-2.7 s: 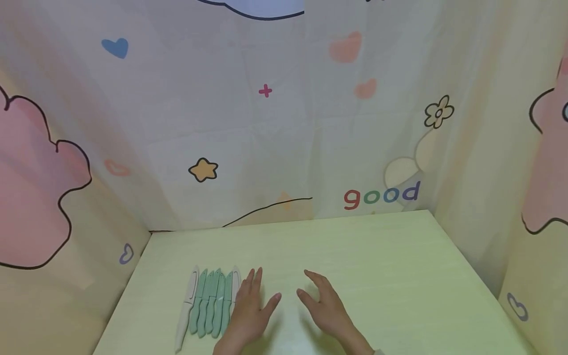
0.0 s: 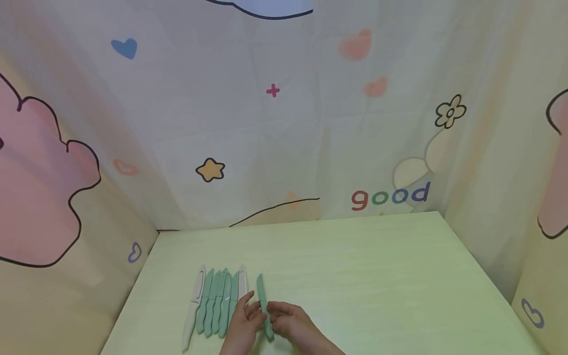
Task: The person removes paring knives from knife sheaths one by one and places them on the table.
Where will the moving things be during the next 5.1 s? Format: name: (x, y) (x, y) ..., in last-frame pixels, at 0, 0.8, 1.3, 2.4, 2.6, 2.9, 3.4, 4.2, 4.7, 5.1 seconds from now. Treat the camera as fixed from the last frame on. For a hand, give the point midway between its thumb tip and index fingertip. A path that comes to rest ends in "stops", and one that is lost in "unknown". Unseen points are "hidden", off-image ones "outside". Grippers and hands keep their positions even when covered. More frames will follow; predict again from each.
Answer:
green-handled paring knife: (265, 312) (269, 310) (269, 309) (280, 307) (282, 306) (285, 305) (288, 304) (299, 300) (306, 298) (308, 297)
green knife sheath: (261, 289) (264, 288) (265, 286) (277, 283) (279, 282) (282, 281) (285, 280) (297, 276) (304, 275) (307, 274)
left hand: (263, 293) (267, 294) (269, 295) (282, 298) (284, 297) (287, 299) (290, 299) (300, 291) (307, 292) (309, 292)
right hand: (273, 305) (277, 301) (279, 299) (284, 300) (285, 300) (288, 300) (290, 299) (301, 293) (308, 291) (310, 289)

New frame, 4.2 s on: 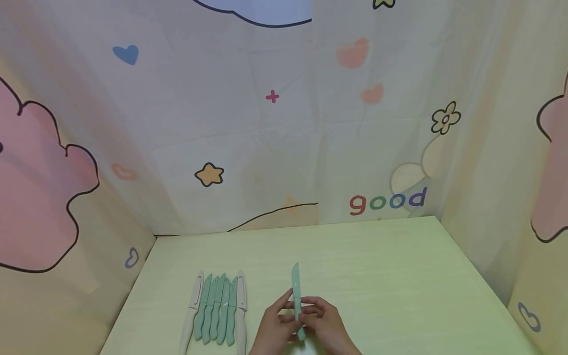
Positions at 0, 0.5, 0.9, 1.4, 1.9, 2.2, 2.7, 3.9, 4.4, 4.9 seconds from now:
green-handled paring knife: (297, 305) (305, 303) (307, 302) (307, 302) (309, 302) (310, 301) (311, 299) (312, 301) (311, 304) (311, 308)
green knife sheath: (296, 280) (303, 279) (305, 278) (305, 278) (308, 278) (309, 277) (310, 275) (310, 276) (309, 280) (308, 282)
left hand: (299, 296) (306, 296) (308, 297) (308, 297) (309, 297) (311, 296) (312, 295) (308, 293) (305, 274) (307, 274)
right hand: (299, 298) (307, 296) (309, 294) (309, 294) (311, 293) (312, 293) (314, 291) (312, 295) (312, 299) (311, 302)

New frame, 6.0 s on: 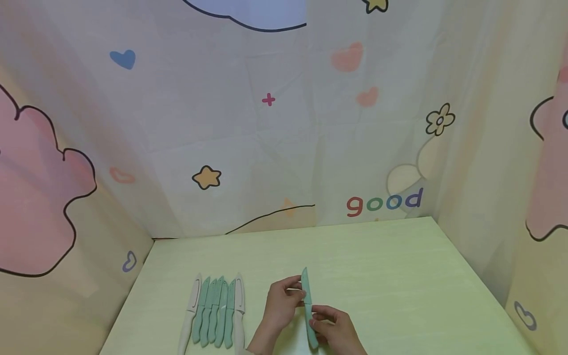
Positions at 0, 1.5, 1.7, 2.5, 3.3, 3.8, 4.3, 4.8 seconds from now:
green-handled paring knife: (308, 310) (307, 314) (308, 315) (307, 319) stops
right hand: (309, 306) (308, 311) (308, 312) (308, 317) stops

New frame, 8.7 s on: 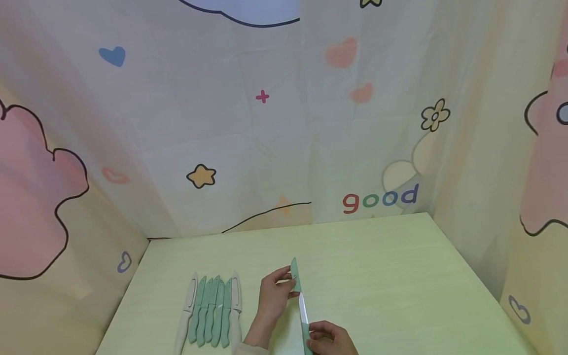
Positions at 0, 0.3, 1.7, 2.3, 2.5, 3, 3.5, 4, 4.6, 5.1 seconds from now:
green-handled paring knife: (305, 326) (306, 326) (309, 320) (310, 318) (310, 317) (312, 315) (313, 312) (313, 309) stops
green knife sheath: (296, 275) (296, 275) (299, 283) (300, 287) (301, 289) (303, 293) (303, 299) (304, 304) (308, 308) (308, 310)
left hand: (295, 267) (296, 268) (299, 274) (300, 279) (301, 280) (301, 284) (302, 289) (304, 293) (309, 297) (310, 297)
right hand: (306, 325) (306, 324) (310, 319) (310, 316) (310, 315) (311, 312) (312, 310) (313, 307) (314, 304) (315, 302)

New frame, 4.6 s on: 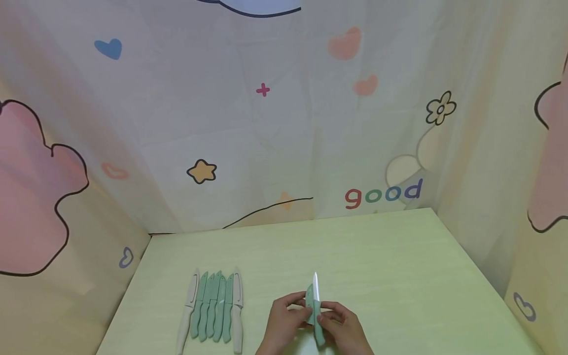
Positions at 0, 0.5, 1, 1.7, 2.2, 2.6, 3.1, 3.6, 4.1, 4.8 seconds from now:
green-handled paring knife: (317, 305) (317, 302) (317, 299) (314, 295) (317, 290) (317, 283) (317, 277) (318, 274) (317, 271) (316, 267)
green knife sheath: (310, 304) (310, 306) (310, 306) (307, 302) (308, 296) (309, 290) (310, 284) (308, 279) (310, 277) (310, 273)
left hand: (311, 293) (311, 293) (310, 295) (307, 290) (308, 289) (308, 286) (309, 282) (307, 276) (306, 274) (311, 276)
right hand: (316, 301) (317, 298) (316, 295) (313, 296) (315, 292) (316, 288) (317, 282) (319, 276) (317, 272) (316, 269)

